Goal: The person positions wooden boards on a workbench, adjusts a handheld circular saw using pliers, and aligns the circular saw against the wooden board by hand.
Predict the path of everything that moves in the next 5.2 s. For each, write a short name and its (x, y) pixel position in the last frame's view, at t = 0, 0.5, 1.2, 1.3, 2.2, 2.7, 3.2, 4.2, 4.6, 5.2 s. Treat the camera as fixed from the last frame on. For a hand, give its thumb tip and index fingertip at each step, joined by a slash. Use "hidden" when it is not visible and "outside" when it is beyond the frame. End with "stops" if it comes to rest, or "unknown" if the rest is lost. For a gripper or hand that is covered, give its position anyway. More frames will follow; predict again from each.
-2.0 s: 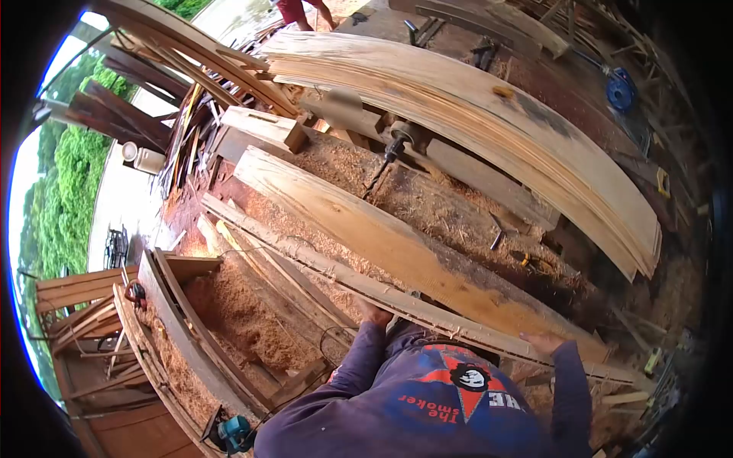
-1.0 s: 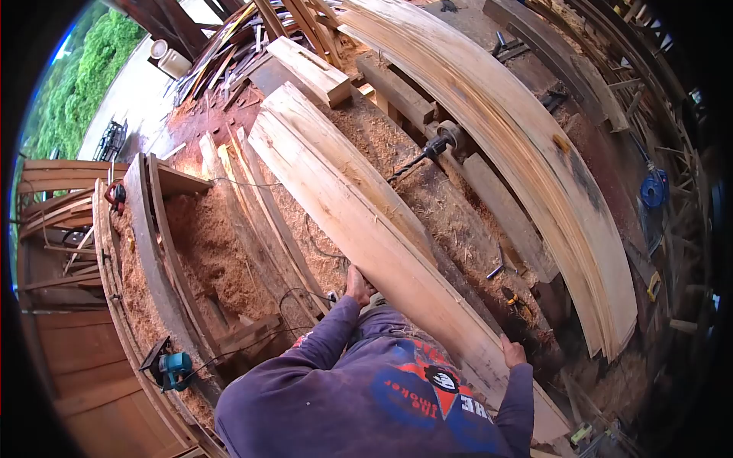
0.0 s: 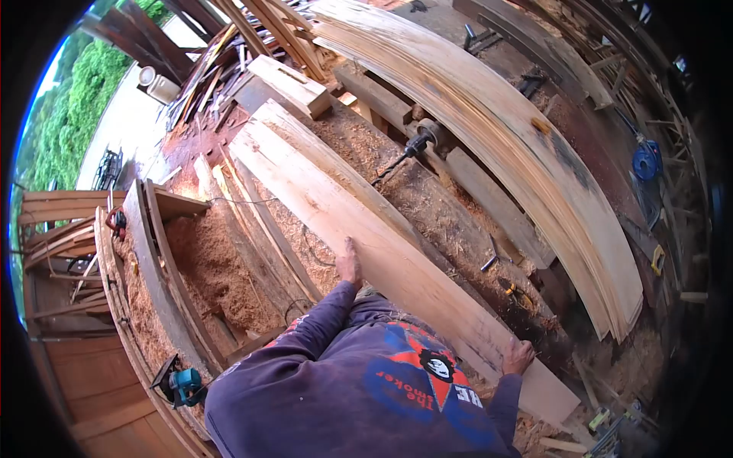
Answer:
long pale wooden board: (384, 258) (378, 269) (413, 337) (386, 336) (184, 443) (184, 443) (184, 443) outside outside (617, 450)
teal handheld circular saw: (180, 384) (180, 384) (180, 384) (180, 384) (181, 384) (190, 377) (349, 456) outside outside outside
left hand: (347, 239)/(354, 248) (343, 243)/(351, 255) (356, 407)/(356, 407) (347, 403)/(346, 402) (220, 422)/(218, 421) (219, 421)/(217, 418) (218, 420)/(220, 417) (543, 428)/(551, 423) (565, 404)/(576, 395) (564, 400)/(573, 389)
right hand: (512, 342)/(524, 343) (505, 339)/(518, 339) (473, 390)/(493, 378) (451, 399)/(467, 387) (199, 411)/(197, 405) (203, 398)/(202, 393) outside/(356, 450) outside outside outside

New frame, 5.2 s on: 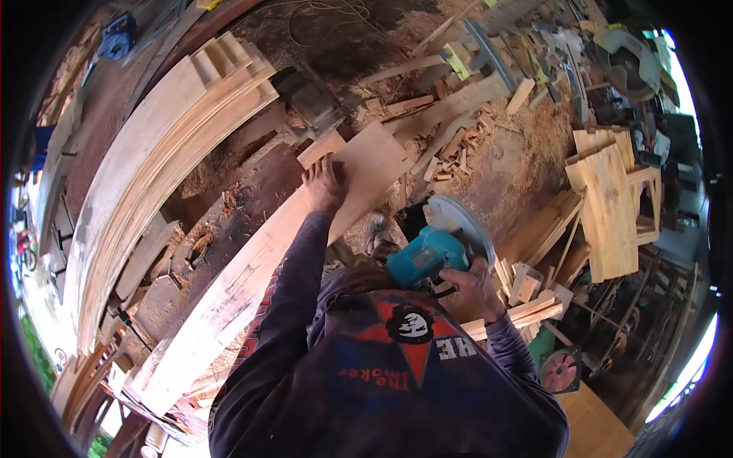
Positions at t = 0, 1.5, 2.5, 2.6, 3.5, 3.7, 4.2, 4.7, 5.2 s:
long pale wooden board: (246, 281) (353, 382) (233, 248) (238, 240) (244, 236) (245, 233) (253, 226) (263, 222) (263, 222)
teal handheld circular saw: (441, 250) (506, 298) (416, 208) (413, 206) (373, 191) (371, 186) (352, 169) (347, 160) (345, 156)
left hand: (345, 171)/(330, 154) (410, 174)/(407, 159) (378, 198)/(352, 164) (381, 197)/(354, 161) (376, 184)/(348, 156) (372, 181)/(349, 158) (367, 175)/(350, 159) stops
right hand: (447, 275)/(445, 270) (494, 279)/(494, 274) (432, 240)/(435, 231) (434, 234)/(438, 227) (411, 212)/(419, 208) (417, 209)/(424, 207) (409, 201)/(416, 200) (405, 196)/(412, 195) (402, 193)/(409, 192)

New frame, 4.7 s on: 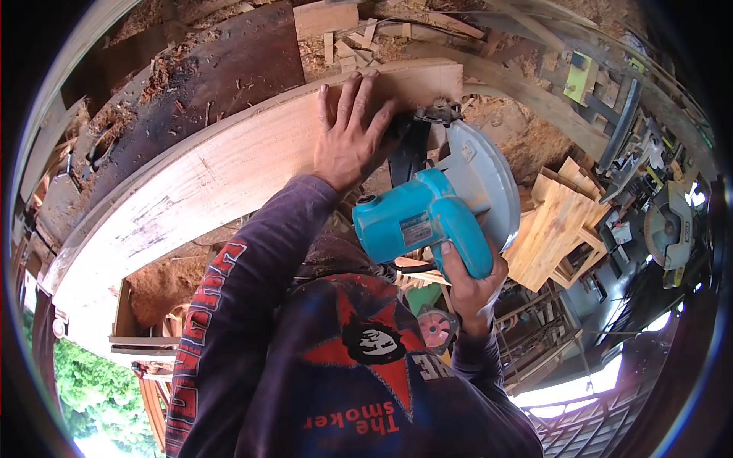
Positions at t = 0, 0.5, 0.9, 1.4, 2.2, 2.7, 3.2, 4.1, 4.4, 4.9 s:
long pale wooden board: (200, 183) (200, 182) (198, 181) (196, 182) (195, 181) (193, 179) (190, 177) (181, 177) stops
teal handheld circular saw: (441, 208) (442, 204) (441, 202) (439, 199) (439, 187) (439, 182) (439, 173) (440, 158) (441, 148) (441, 129)
left hand: (396, 133)/(393, 101) (396, 131)/(393, 101) (393, 132)/(390, 97) (392, 133)/(386, 90) (389, 126)/(384, 87) (390, 127)/(383, 85) (391, 128)/(381, 84) (385, 134)/(375, 86) (385, 133)/(377, 87) (383, 133)/(378, 92)
right hand: (449, 243)/(457, 244) (450, 241)/(457, 241) (448, 240)/(458, 239) (450, 236)/(459, 237) (451, 227)/(462, 228) (451, 224)/(461, 225) (453, 217)/(464, 217) (452, 210)/(466, 199) (455, 203)/(467, 190) (462, 185)/(472, 167)

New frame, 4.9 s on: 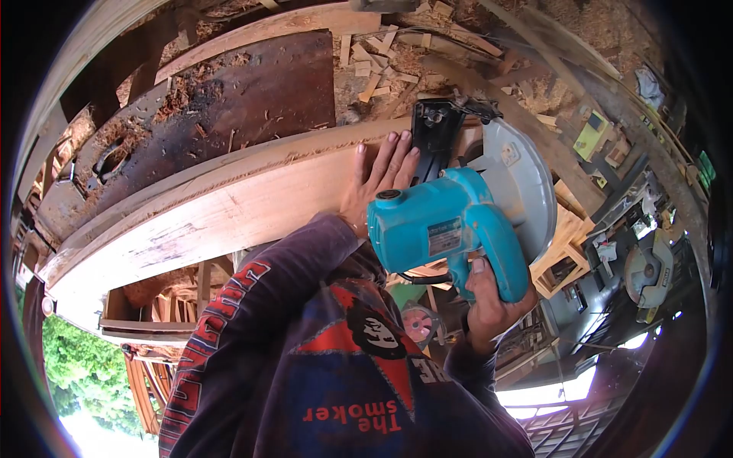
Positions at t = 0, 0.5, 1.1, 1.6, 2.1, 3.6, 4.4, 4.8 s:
long pale wooden board: (206, 218) (197, 209) (157, 242) (197, 302) (321, 228) (299, 220) (309, 205) (330, 248)
teal handheld circular saw: (466, 213) (470, 203) (486, 175) (505, 301) (428, 293) (417, 308) stops
left hand: (409, 188)/(410, 149) (405, 188)/(408, 148) (416, 211)/(421, 165) (411, 193)/(418, 156) (434, 170)/(480, 157) (440, 167)/(487, 144) (454, 179)/(494, 147) (450, 203)/(472, 206)
right hand: (474, 266)/(485, 251) (487, 260)/(492, 248) (512, 224)/(518, 216) (503, 329)/(504, 320) (427, 299)/(431, 292) (420, 313)/(420, 309) (413, 315)/(414, 312) (412, 312)/(415, 310)

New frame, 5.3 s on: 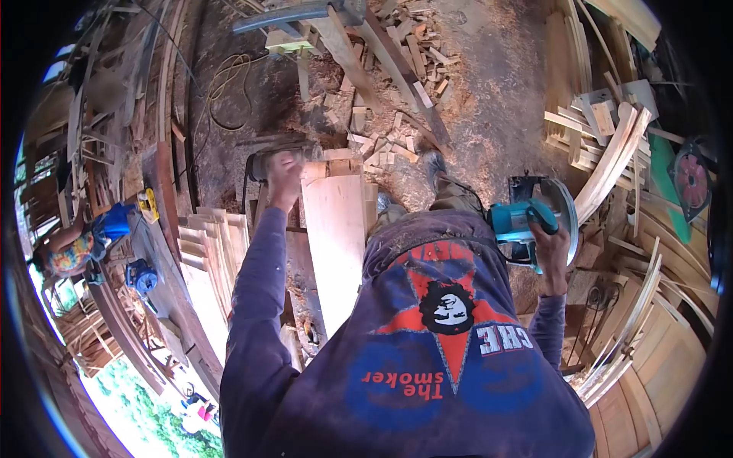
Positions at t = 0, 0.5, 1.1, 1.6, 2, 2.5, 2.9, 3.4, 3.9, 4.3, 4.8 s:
long pale wooden board: (339, 281) (343, 277) (355, 273) (353, 253) (311, 276) (343, 290) (354, 289) (371, 301) (371, 301) (357, 395) (360, 395)
teal handheld circular saw: (533, 223) (531, 216) (525, 209) (523, 201) (525, 192) (517, 187) (534, 176) (515, 176) (439, 280) (419, 311) (412, 314)
left hand: (309, 165)/(296, 158) (337, 158)/(291, 157) (301, 158)/(305, 162) (301, 158)/(302, 164) (284, 177)/(287, 186) (301, 186)/(299, 183) (336, 170)/(329, 168) (405, 256)/(402, 254) (380, 381)/(384, 366) (363, 399)/(366, 379) (366, 393)/(368, 375)
right hand: (532, 225)/(534, 220) (534, 215)/(536, 211) (528, 213)/(533, 210) (524, 207)/(530, 202) (524, 199)/(533, 195) (518, 194)/(525, 188) (537, 180)/(542, 177) (515, 181)/(513, 160) (422, 287)/(416, 264) (407, 321)/(399, 303) (387, 323)/(380, 306)

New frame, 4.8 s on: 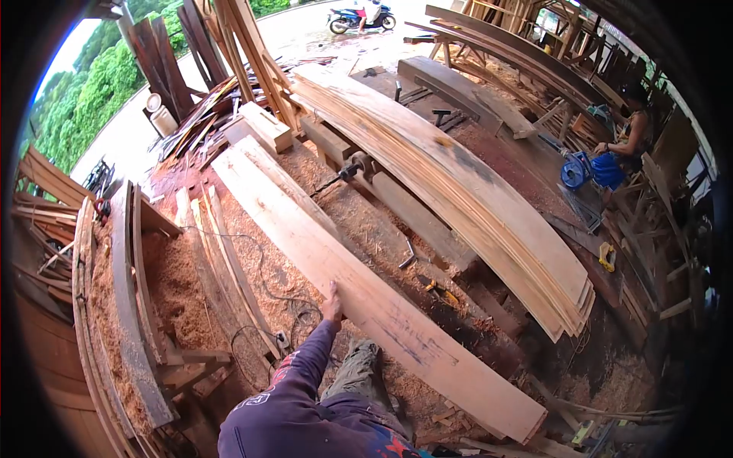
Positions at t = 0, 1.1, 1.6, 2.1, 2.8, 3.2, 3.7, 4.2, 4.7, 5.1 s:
long pale wooden board: (332, 269) (313, 247) (333, 259) (337, 260) (331, 252) stops
teal handheld circular saw: (449, 452) hidden hidden (421, 420) (424, 449) (357, 449) (140, 407) (112, 390) (114, 390) (118, 389)
left hand: (332, 282)/(341, 291) (293, 249)/(309, 266) (303, 241)/(318, 251) (300, 246)/(313, 257) (261, 426)/(261, 436) (262, 457)/outside outside outside outside outside
right hand: (452, 428)/(463, 425) (423, 387)/(436, 389) (421, 408)/(431, 409) (424, 416)/(436, 416) (414, 453)/(424, 447) outside/(355, 450) (136, 417)/(135, 409) (115, 401)/(113, 397) (121, 405)/(116, 400) (211, 419)/(205, 409)

